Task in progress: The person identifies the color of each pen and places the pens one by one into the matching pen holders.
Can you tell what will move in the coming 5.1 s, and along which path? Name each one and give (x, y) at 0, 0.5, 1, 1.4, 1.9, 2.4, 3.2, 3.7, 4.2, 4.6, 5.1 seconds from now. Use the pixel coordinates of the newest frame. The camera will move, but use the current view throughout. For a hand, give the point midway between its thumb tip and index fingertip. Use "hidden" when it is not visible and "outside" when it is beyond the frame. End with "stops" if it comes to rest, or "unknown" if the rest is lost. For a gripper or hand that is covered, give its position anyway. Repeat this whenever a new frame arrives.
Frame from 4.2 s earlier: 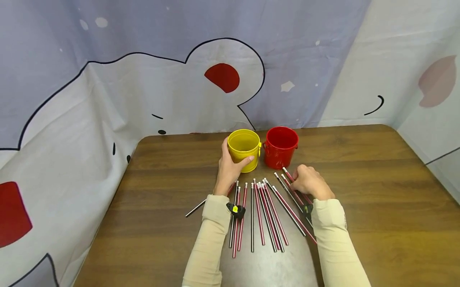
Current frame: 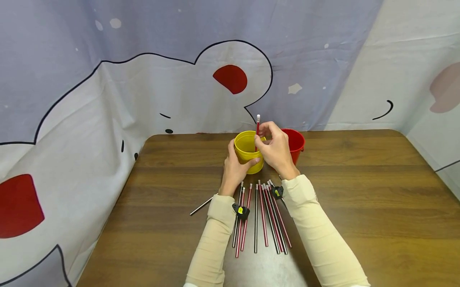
red pencil: (257, 137) (253, 146) (252, 146) (244, 138) stops
red pencil: hidden hidden hidden hidden (301, 198) (301, 198) (301, 199) (301, 200) (299, 195) (297, 183) (293, 174)
right hand: (256, 133) (252, 146) (254, 148) (266, 154) (282, 165) (285, 174) (293, 186) (293, 186) (290, 178) (289, 167) (291, 157)

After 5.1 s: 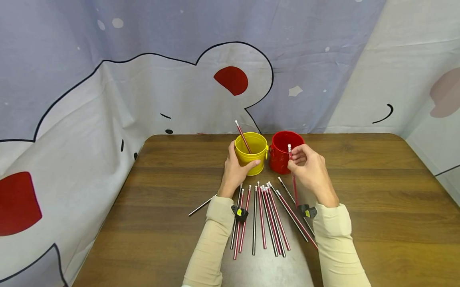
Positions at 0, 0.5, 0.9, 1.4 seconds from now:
red pencil: (293, 175) (290, 170) (286, 163) (274, 141)
right hand: (291, 159) (288, 153) (286, 147) (274, 125)

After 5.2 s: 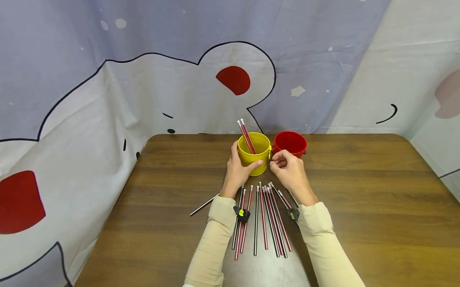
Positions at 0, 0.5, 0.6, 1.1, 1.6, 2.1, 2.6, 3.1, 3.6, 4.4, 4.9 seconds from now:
red pencil: (292, 210) (292, 210) (292, 210) (292, 210) (292, 210) (292, 210) (291, 209) (289, 203) (288, 194) (283, 178) (281, 173)
right hand: (271, 161) (278, 182) (278, 185) (284, 193) (284, 194) (283, 195) (279, 194) (277, 180) (278, 169) (280, 157) (282, 154)

